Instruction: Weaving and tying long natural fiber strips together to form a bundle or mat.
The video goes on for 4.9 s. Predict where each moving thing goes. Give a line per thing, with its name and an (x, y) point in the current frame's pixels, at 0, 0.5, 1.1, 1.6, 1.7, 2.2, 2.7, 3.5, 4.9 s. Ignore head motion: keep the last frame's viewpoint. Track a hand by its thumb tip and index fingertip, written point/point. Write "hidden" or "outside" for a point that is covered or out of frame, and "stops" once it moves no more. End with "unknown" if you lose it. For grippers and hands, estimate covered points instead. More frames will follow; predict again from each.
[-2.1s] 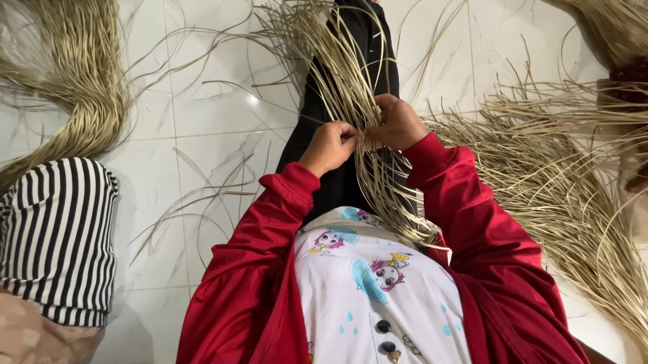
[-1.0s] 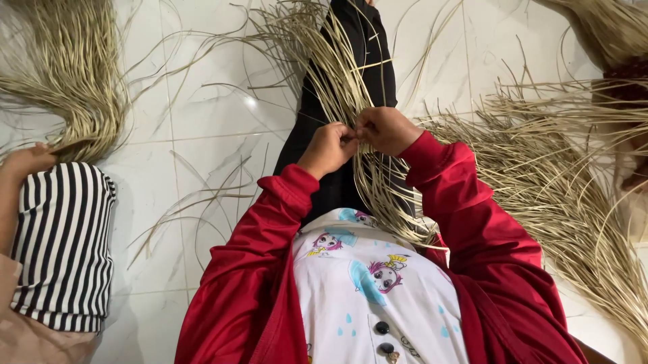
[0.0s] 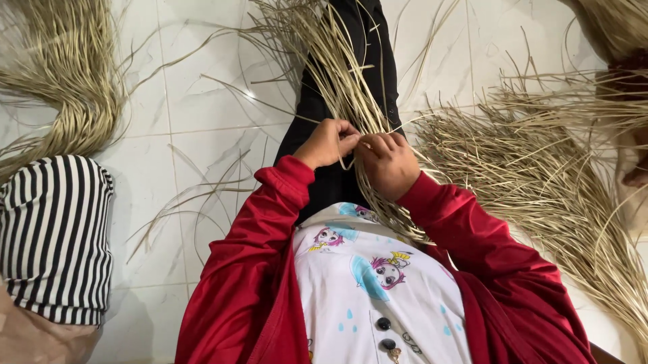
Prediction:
right hand: (360, 152)/(357, 149) (361, 150)/(358, 155) (357, 154)/(359, 162) (362, 153)/(359, 153) (363, 150)/(361, 153) (367, 130)/(365, 137) (362, 138)/(368, 127) (364, 130)/(362, 132) (357, 153)/(364, 169)

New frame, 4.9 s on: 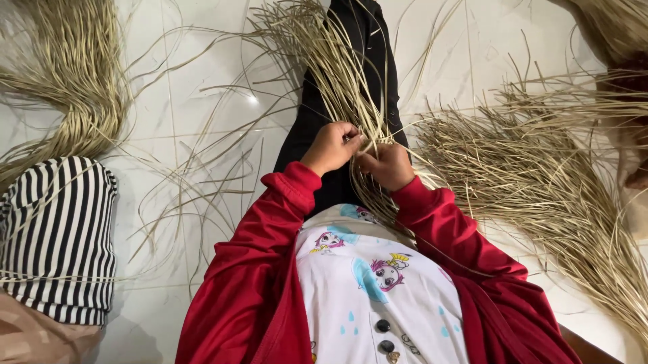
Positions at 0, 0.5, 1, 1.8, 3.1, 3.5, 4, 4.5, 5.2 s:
partly woven bundle of straw-colored fiber strips: (375, 140) (369, 138) (370, 137) (375, 141) (368, 132) (368, 128) (369, 126) (372, 144) (376, 146)
left hand: (360, 140)/(357, 140) (361, 143)/(361, 141) (362, 141)/(360, 143) (363, 144)/(360, 143) (359, 140)/(358, 140) (368, 138)/(362, 139) (367, 140)/(359, 127) (364, 143)/(366, 137) (363, 146)/(365, 143)
right hand: (357, 156)/(364, 171) (369, 125)/(365, 137) (368, 134)/(374, 135) (358, 157)/(362, 160) (375, 131)/(377, 138) (379, 135)/(377, 133) (379, 135)/(378, 137) (377, 162)/(376, 159) (377, 159)/(391, 157)

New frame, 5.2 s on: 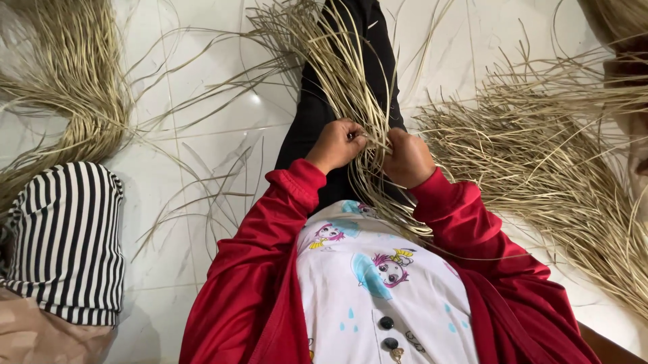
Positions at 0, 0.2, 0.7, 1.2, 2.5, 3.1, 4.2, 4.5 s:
partly woven bundle of straw-colored fiber strips: (376, 141) (376, 139) (380, 141) (381, 135) (378, 125) (384, 143) (381, 129) (381, 127)
left hand: (363, 141)/(364, 138) (363, 140)/(362, 134) (370, 139)/(364, 136) (371, 137)/(365, 135) (373, 140)/(367, 134) (374, 142)/(372, 137) (374, 139)/(373, 134) (378, 139)/(371, 137)
right hand: (377, 153)/(391, 151) (368, 152)/(382, 160) (375, 155)/(384, 161) (367, 151)/(375, 152) (378, 128)/(384, 127) (371, 160)/(375, 165) (385, 135)/(391, 133) (379, 131)/(387, 126)

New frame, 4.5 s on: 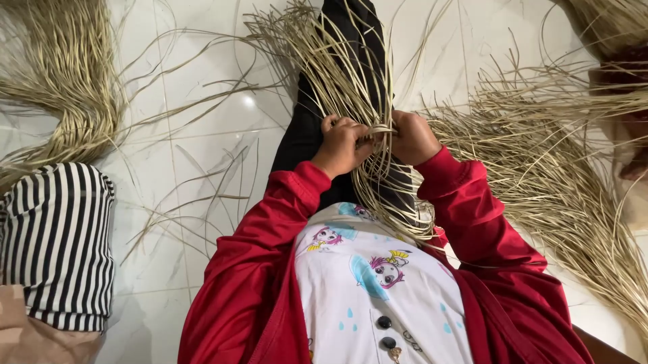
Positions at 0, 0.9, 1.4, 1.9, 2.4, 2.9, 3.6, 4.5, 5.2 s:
partly woven bundle of straw-colored fiber strips: (379, 131) (380, 147) (379, 142) (379, 134) (377, 128) (378, 129) (378, 150) (378, 132) (379, 142)
right hand: (377, 135)/(385, 130) (375, 168)/(379, 174) (367, 154)/(372, 163) (384, 140)/(378, 147) (379, 139)/(391, 138) (378, 133)/(392, 133) (377, 167)/(385, 166) (378, 136)/(385, 143) (386, 152)/(394, 152)

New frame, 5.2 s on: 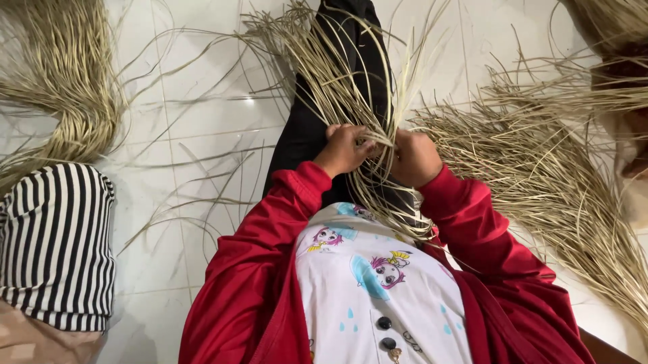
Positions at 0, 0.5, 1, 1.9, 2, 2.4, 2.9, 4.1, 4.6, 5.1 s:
partly woven bundle of straw-colored fiber strips: (379, 141) (383, 147) (379, 133) (386, 152) (386, 151) (381, 133) (382, 142) (377, 147) (374, 145) (370, 140)
left hand: (374, 143)/(368, 133) (375, 146)/(370, 142) (375, 147)/(370, 146) (377, 151)/(374, 147) (378, 150)/(372, 147) (376, 147)/(369, 145) (387, 141)/(382, 135) (372, 127)/(379, 120) (381, 130)/(380, 124) (375, 114)/(372, 111)
right hand: (386, 151)/(393, 151) (371, 158)/(378, 171) (381, 135)/(384, 130) (378, 170)/(379, 171) (373, 167)/(373, 165) (379, 134)/(378, 118) (400, 157)/(401, 156) (344, 174)/(351, 164) (381, 184)/(380, 192) (428, 244)/(433, 250)

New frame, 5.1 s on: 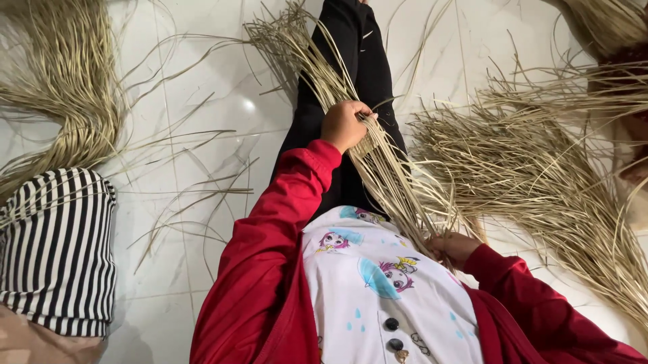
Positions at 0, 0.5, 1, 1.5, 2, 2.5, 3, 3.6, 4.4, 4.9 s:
partly woven bundle of straw-colored fiber strips: (369, 144) (368, 153) (369, 159) (378, 155) (367, 149) stops
left hand: (373, 118)/(370, 115) (372, 123)/(368, 121) (314, 65)/(313, 65) (371, 167)/(365, 162) (347, 151)/(348, 149) (356, 139)/(355, 144) (346, 144)/(345, 149) (348, 153)/(346, 147) (314, 128)/(321, 136) (315, 128)/(322, 137)
right hand: (428, 246)/(433, 253) (441, 270)/(444, 266) (440, 268)/(454, 265) (485, 195)/(495, 199) (394, 119)/(400, 116) (362, 161)/(396, 129) (440, 281)/(435, 268) (441, 128)/(438, 126) (444, 123)/(441, 120) (440, 122)/(437, 122)

